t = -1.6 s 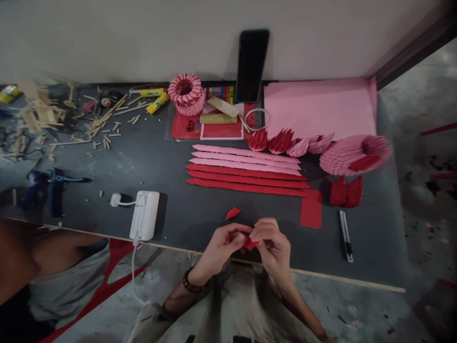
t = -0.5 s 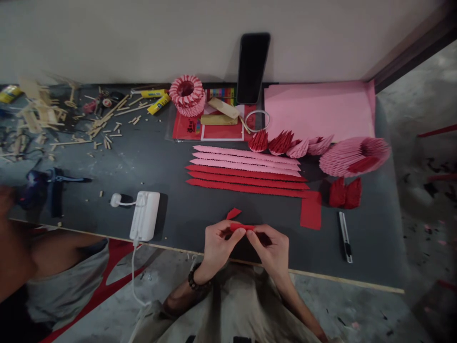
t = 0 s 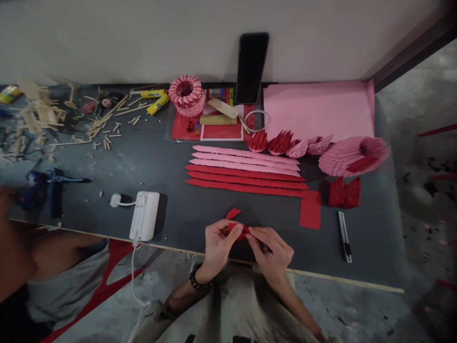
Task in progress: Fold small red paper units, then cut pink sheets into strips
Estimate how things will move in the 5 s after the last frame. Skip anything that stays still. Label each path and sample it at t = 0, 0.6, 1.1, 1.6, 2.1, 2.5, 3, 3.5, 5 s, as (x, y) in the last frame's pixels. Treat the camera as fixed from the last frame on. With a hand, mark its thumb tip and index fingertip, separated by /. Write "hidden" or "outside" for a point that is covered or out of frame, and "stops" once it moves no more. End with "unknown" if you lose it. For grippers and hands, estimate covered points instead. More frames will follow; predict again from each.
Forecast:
left hand: (241, 225)/(243, 228) (245, 229)/(244, 229) (245, 228)/(246, 230) (249, 229)/(249, 233) (244, 230)/(244, 237) (248, 236)/(243, 235) (244, 229)/(243, 232) (243, 225)/(245, 224) (247, 233)/(248, 232)
right hand: (249, 234)/(248, 232) (252, 237)/(243, 237) (250, 233)/(249, 236) (252, 230)/(251, 230) (253, 241)/(245, 242) (248, 235)/(247, 236) (248, 233)/(247, 235) (244, 234)/(245, 236) (251, 229)/(249, 229)

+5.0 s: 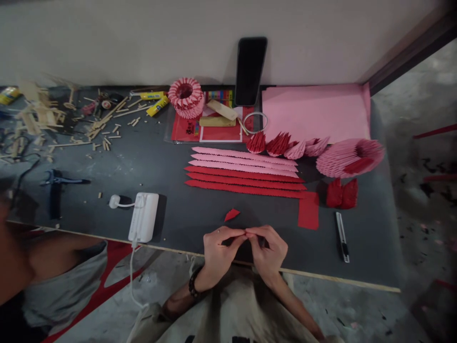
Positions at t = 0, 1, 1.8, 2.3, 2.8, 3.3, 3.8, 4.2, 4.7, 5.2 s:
folded red paper unit: (245, 232) (246, 240) (246, 232) (247, 240) (247, 247) (248, 244) (254, 247) (252, 247) (259, 232) (256, 240)
small stack of nested red paper units: (232, 214) (232, 214) (232, 214) (232, 214) (232, 214) (232, 214) (232, 214) (232, 214) (235, 212) (244, 238)
left hand: (246, 234)/(247, 232) (248, 244)/(247, 241) (242, 234)/(244, 233) (251, 244)/(246, 238) (251, 247)/(245, 247) (247, 241)/(249, 242) (245, 245)/(254, 246) (247, 242)/(252, 244) (234, 215)/(235, 208) (242, 235)/(249, 236)
right hand: (250, 230)/(248, 230) (249, 247)/(245, 248) (250, 235)/(248, 234) unknown

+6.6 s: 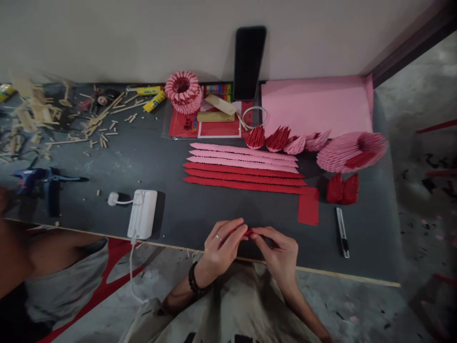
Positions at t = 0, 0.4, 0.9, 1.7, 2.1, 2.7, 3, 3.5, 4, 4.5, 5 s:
small stack of nested red paper units: (245, 233) (246, 232) (242, 233) (225, 205) stops
small red paper sheet: (308, 206) (308, 206) (308, 206) (306, 204) (259, 233) (248, 229) (249, 229) (250, 228) (253, 228) (258, 226) (250, 230)
left hand: (240, 233)/(248, 227) (240, 235)/(247, 226) (241, 234)/(249, 225) (228, 219)/(233, 206) (253, 236)/(252, 216) (249, 235)/(247, 233) (247, 235)/(243, 232) (243, 226)/(237, 220) (245, 227)/(244, 226) (248, 229)/(245, 229) (239, 229)/(235, 232)
right hand: (253, 233)/(251, 231) (250, 233)/(247, 230) (248, 232)/(245, 230) (309, 220)/(315, 211) (280, 248)/(278, 237) (262, 235)/(262, 232) (261, 234)/(264, 232) (262, 228)/(270, 221) (263, 226)/(272, 218) (262, 227)/(277, 212) (284, 225)/(304, 212)

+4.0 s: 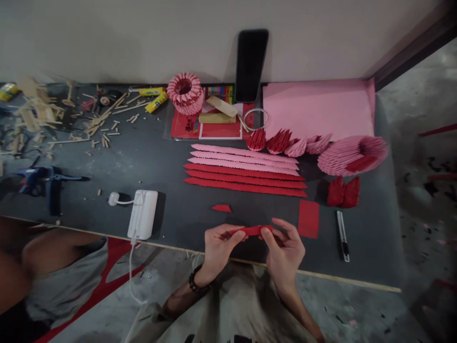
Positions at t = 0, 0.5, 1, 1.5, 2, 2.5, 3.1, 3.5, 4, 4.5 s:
left hand: (245, 230)/(244, 229) (248, 231)/(245, 231) (239, 232)/(235, 235) (241, 234)/(240, 230) (239, 235)/(249, 234) (241, 238)/(242, 243) (241, 232)/(233, 236) (246, 234)/(233, 220) (246, 230)/(243, 239) (251, 240)/(245, 246)
right hand: (263, 229)/(273, 221) (262, 231)/(277, 215) (284, 228)/(304, 216) (250, 236)/(252, 242) (248, 238)/(248, 245) (244, 241)/(244, 247) (242, 240)/(244, 247) (246, 237)/(245, 244) (262, 237)/(260, 226) (257, 238)/(255, 238)

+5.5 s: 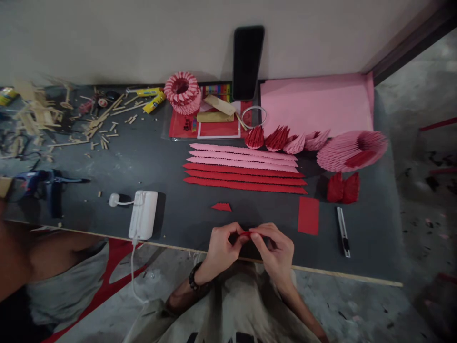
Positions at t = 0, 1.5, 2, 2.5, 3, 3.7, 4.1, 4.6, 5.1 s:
small red paper sheet: (246, 233) (245, 226) (243, 228) (241, 227) (238, 225) (243, 225) (242, 227) (243, 228) (244, 230)
left hand: (248, 234)/(247, 241) (241, 225)/(239, 230) (245, 227)/(244, 227) (244, 224)/(244, 226) (247, 225)/(245, 226) (249, 229)/(249, 230) (245, 226)/(244, 235) (249, 238)/(243, 238) (244, 231)/(245, 237)
right hand: (252, 234)/(250, 231) (250, 229)/(249, 231) (252, 233)/(253, 231) (255, 234)/(248, 233) (255, 237)/(247, 234) (252, 228)/(252, 227) (250, 234)/(248, 233) (253, 243)/(244, 242) (251, 240)/(245, 240)

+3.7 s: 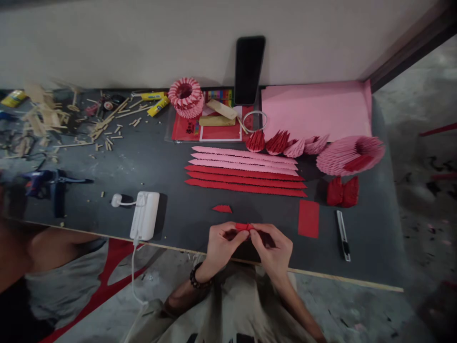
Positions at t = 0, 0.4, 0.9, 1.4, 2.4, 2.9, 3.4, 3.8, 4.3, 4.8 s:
small red paper sheet: (243, 227) (242, 229) (244, 230) (245, 232) (245, 235) (246, 239) (244, 230) (246, 232) (245, 230) (246, 234)
left hand: (250, 231)/(249, 232) (245, 228)/(244, 237) (250, 240)/(244, 240) (244, 232)/(246, 239) (246, 233)/(246, 233) (247, 236)/(247, 241) (243, 234)/(242, 233) (244, 229)/(248, 231) stops
right hand: (253, 230)/(252, 229) (251, 236)/(249, 235) (254, 245)/(245, 243) (251, 242)/(245, 242) (253, 239)/(248, 236) (252, 242)/(245, 241) unknown

